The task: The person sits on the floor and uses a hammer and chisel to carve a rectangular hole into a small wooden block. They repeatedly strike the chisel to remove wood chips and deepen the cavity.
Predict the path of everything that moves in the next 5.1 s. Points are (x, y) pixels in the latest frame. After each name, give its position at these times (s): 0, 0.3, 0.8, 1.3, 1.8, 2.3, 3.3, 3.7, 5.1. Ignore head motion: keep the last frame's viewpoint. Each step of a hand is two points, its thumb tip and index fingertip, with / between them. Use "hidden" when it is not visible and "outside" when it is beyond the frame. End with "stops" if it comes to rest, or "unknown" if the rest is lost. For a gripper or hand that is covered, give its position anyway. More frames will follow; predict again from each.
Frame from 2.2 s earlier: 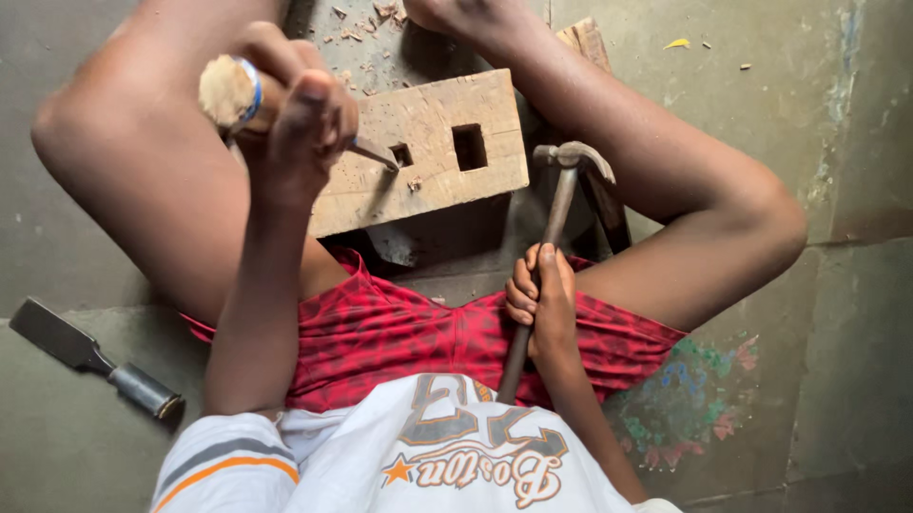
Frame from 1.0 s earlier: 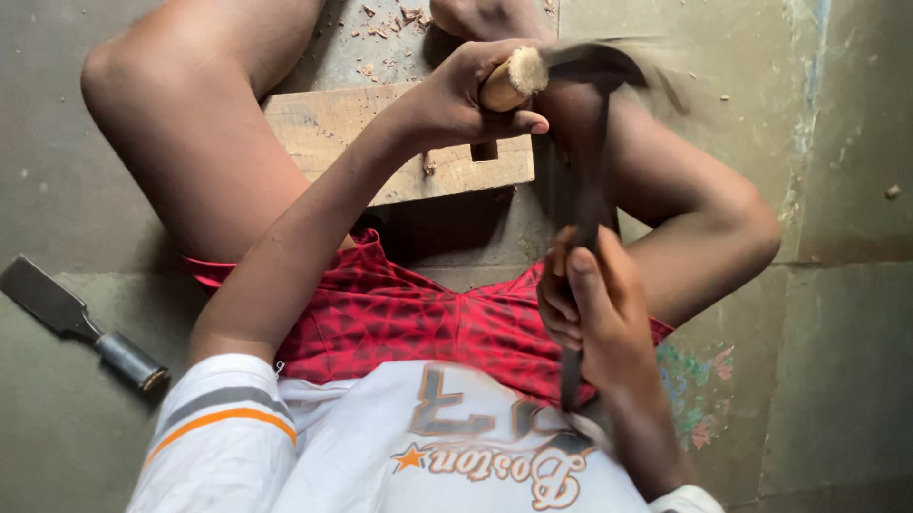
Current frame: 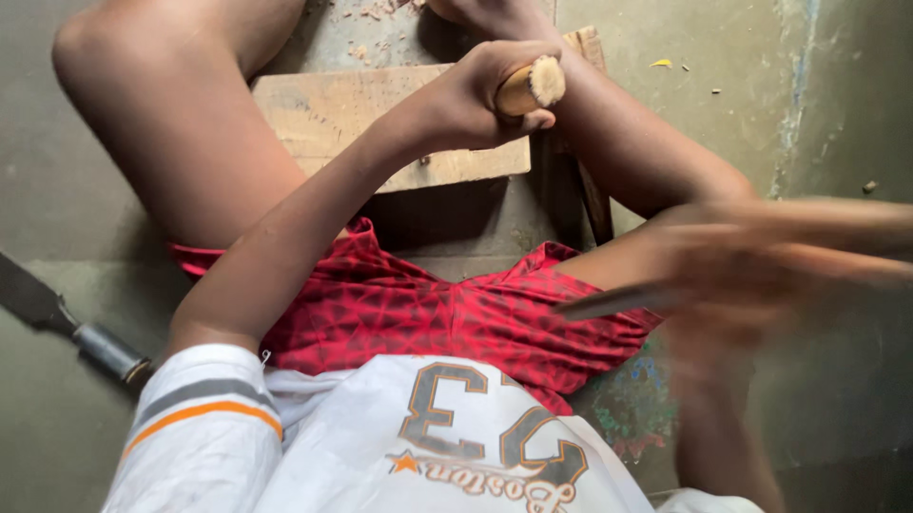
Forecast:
wooden-handled chisel with blue bands: (508, 100) (524, 105) (509, 109) (508, 102) (508, 98) (505, 97) (503, 98) (485, 84) (496, 97)
claw hammer: (742, 268) (820, 353) (683, 245) (622, 214) (754, 264) (830, 322) (693, 260) (759, 259) (585, 226)
left hand: (547, 126)/(535, 95) (556, 125)/(570, 78) (545, 116)/(550, 91) (545, 114)/(549, 92) (536, 122)/(535, 100) (534, 115)/(544, 78) (529, 107)/(546, 79) (507, 99)/(513, 71) (522, 118)/(555, 26)
right hand: (704, 265)/(678, 279) (827, 277)/(790, 280) (692, 270)/(663, 288) (662, 252)/(612, 265) (713, 243)/(666, 247) outside/(877, 280) (639, 324)/(649, 320) (666, 219)/(668, 233) (575, 276)/(559, 289)

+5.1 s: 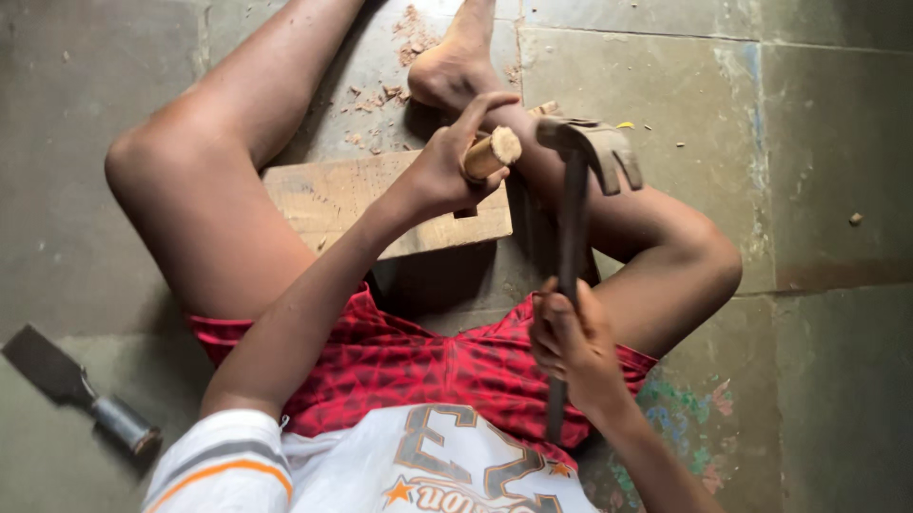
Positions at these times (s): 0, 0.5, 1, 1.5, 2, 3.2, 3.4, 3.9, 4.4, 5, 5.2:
wooden-handled chisel with blue bands: (476, 161) (479, 166) (478, 168) (463, 155) (476, 161) (498, 168) (483, 178) (545, 169) (396, 141) (507, 166) (509, 154)
claw hammer: (568, 264) (746, 299) (815, 383) (785, 307) (588, 296) (503, 279) (521, 276) (525, 273) (516, 265) (593, 266) (729, 259)
left hand: (501, 176)/(518, 101) (503, 179)/(519, 119) (514, 178)/(523, 145) (499, 179)/(512, 154) (506, 181)/(518, 152) (557, 170)/(526, 169) (534, 183)/(524, 185) (607, 162)/(588, 157) (413, 111)/(399, 150) (559, 184)/(528, 164) (563, 166)/(529, 154)
right hand: (564, 310)/(552, 323) (738, 335)/(676, 313) (891, 416)/(795, 369) (789, 374)/(724, 375) (581, 331)/(559, 345) (487, 270)/(493, 279) (504, 267)/(507, 276) (501, 266)/(507, 275) (495, 265)/(502, 274) (582, 272)/(576, 285) (695, 269)/(678, 272)

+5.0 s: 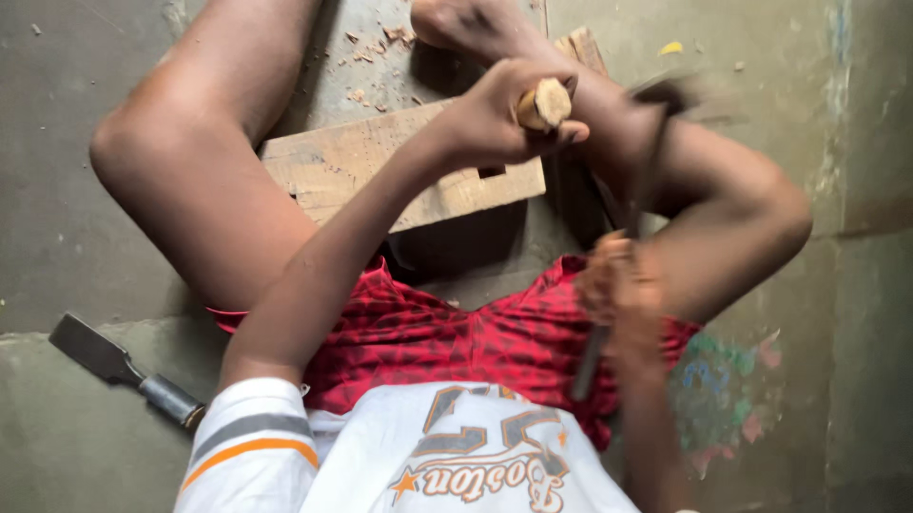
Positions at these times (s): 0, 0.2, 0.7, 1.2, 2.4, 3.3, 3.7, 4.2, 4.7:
wooden-handled chisel with blue bands: (521, 118) (523, 102) (535, 85) (548, 104) (326, 168) (375, 160) (368, 147) (404, 118) (434, 105)
claw hammer: (628, 228) (804, 219) (710, 209) (762, 211) (581, 232) (538, 238) (538, 234) (554, 234) (671, 163)
left hand: (584, 136)/(546, 113) (589, 111)/(547, 100) (571, 114)/(562, 98) (579, 124)/(564, 115) (321, 133)/(298, 160) (440, 143)/(394, 162) (426, 126)/(389, 156) (468, 101)/(432, 107) (492, 111)/(470, 89)
right hand: (614, 235)/(608, 250) (757, 235)/(733, 236) (711, 237)/(677, 247) (755, 220)/(730, 242) (577, 231)/(564, 248) (533, 220)/(524, 241) (533, 215)/(523, 237) (551, 219)/(543, 240) (625, 254)/(602, 246)

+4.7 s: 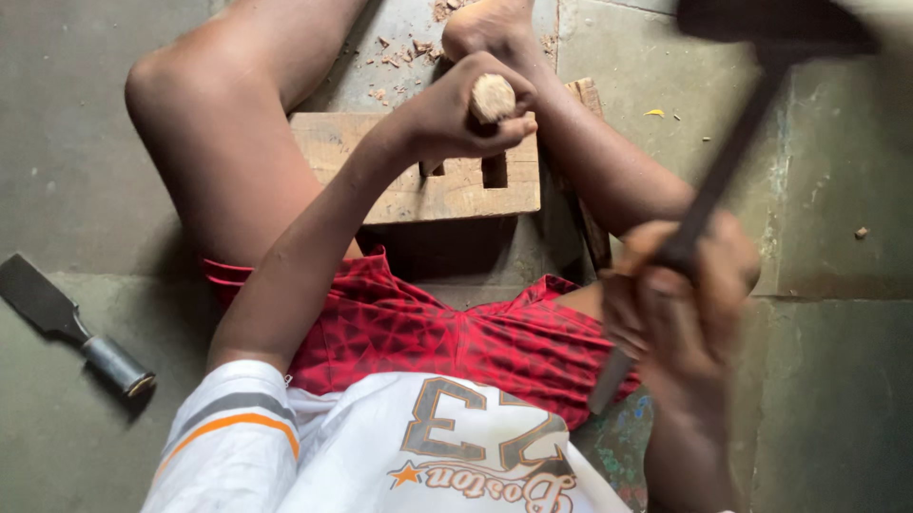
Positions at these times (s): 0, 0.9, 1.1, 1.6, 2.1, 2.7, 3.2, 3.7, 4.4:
wooden-handled chisel with blue bands: (472, 117) (441, 136) (416, 135) (325, 138) (319, 115) (394, 145) (488, 184) (452, 134) (403, 122)
claw hammer: (706, 207) (721, 220) (639, 263) (602, 307) (609, 302) (610, 303) (558, 296) (560, 295) (558, 289)
left hand: (525, 135)/(508, 111) (490, 134)/(464, 128) (458, 139)/(439, 136) (302, 86)/(297, 109) (246, 44)/(258, 93) (440, 127)/(418, 141) (536, 205)/(519, 185) (517, 114)/(489, 124) (439, 65)/(415, 103)
right hand: (654, 278)/(626, 270) (716, 264)/(679, 278) (648, 259)/(623, 278) (619, 305)/(595, 323) (622, 298)/(598, 312) (610, 296)/(594, 307) (555, 272)/(564, 275) (547, 271)/(559, 274) (554, 283)/(563, 271)

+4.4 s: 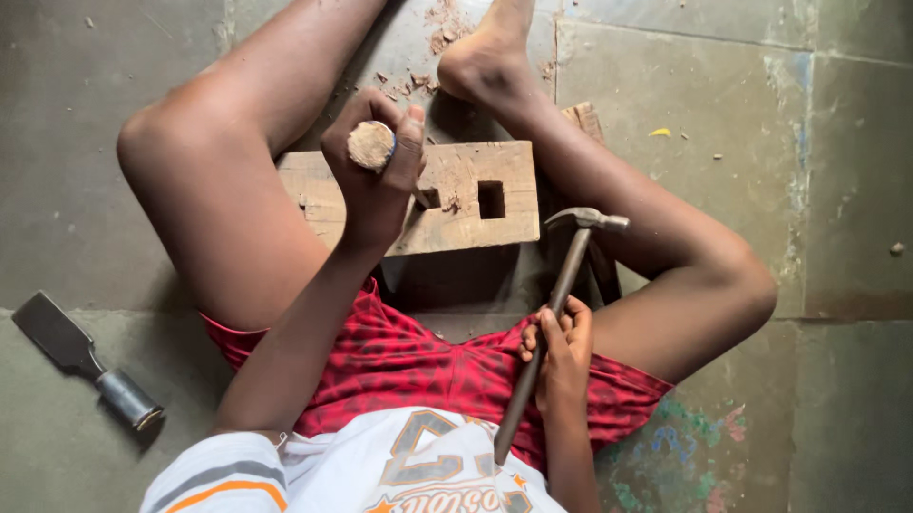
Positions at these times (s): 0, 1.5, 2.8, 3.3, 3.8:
wooden-handled chisel with blue bands: (385, 161) (465, 161) (488, 158) (489, 155) (458, 172)
claw hammer: (551, 316) (559, 259) (822, 374) (757, 270) (577, 274)
left hand: (417, 109)/(396, 143) (521, 169)/(505, 154) (536, 172)/(517, 156) (533, 177)/(515, 154) (513, 178)/(494, 161)
right hand: (546, 311)/(555, 298) (567, 316)/(540, 323) outside/(869, 347) (723, 314)/(705, 326) (562, 293)/(560, 303)

